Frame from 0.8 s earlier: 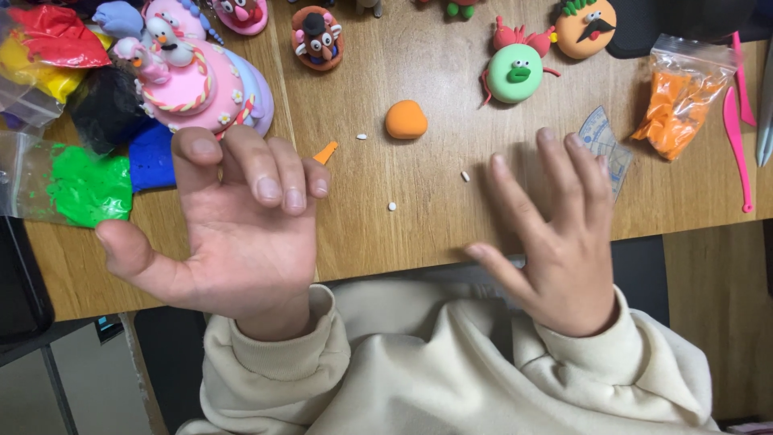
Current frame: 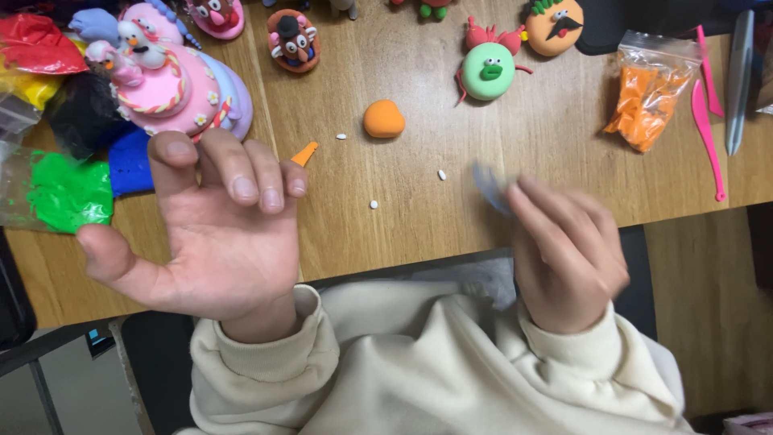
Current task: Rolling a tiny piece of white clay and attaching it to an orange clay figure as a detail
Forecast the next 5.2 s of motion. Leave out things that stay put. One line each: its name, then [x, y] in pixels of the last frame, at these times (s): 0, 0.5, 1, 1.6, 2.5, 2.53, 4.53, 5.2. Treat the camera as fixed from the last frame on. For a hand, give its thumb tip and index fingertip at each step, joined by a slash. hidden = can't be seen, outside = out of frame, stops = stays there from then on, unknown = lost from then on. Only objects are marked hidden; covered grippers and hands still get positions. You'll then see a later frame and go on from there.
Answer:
clear plastic protractor piece: [493, 191] [447, 178] [447, 178] [449, 180] [452, 182] [452, 182] [542, 171] [542, 171]
left hand: [87, 242]/[192, 160] [85, 236]/[194, 164] [86, 234]/[196, 165] [95, 231]/[198, 161] [96, 231]/[199, 154] [96, 230]/[198, 154] [429, 225]/[423, 201] [427, 222]/[413, 195]
right hand: [528, 210]/[514, 197] [458, 212]/[441, 183] [453, 217]/[441, 184] [450, 217]/[469, 165] [445, 207]/[483, 149] [446, 207]/[486, 146] unknown

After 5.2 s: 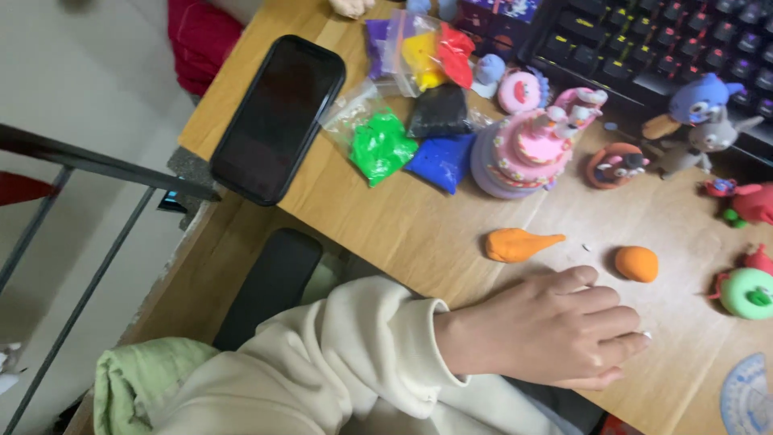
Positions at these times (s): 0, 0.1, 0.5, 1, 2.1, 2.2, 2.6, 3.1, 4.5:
tiny white clay piece: [647, 335] [647, 335] [647, 335] [647, 335] [644, 343] [645, 343] [648, 343] hidden [649, 373]
left hand: [626, 364]/[636, 336] [626, 364]/[636, 336] [626, 364]/[636, 339] [640, 366]/[647, 353] [650, 334]/[639, 338] [650, 335]/[640, 339] [651, 336]/[645, 341] [647, 336]/[642, 342] [671, 392]/[669, 385]

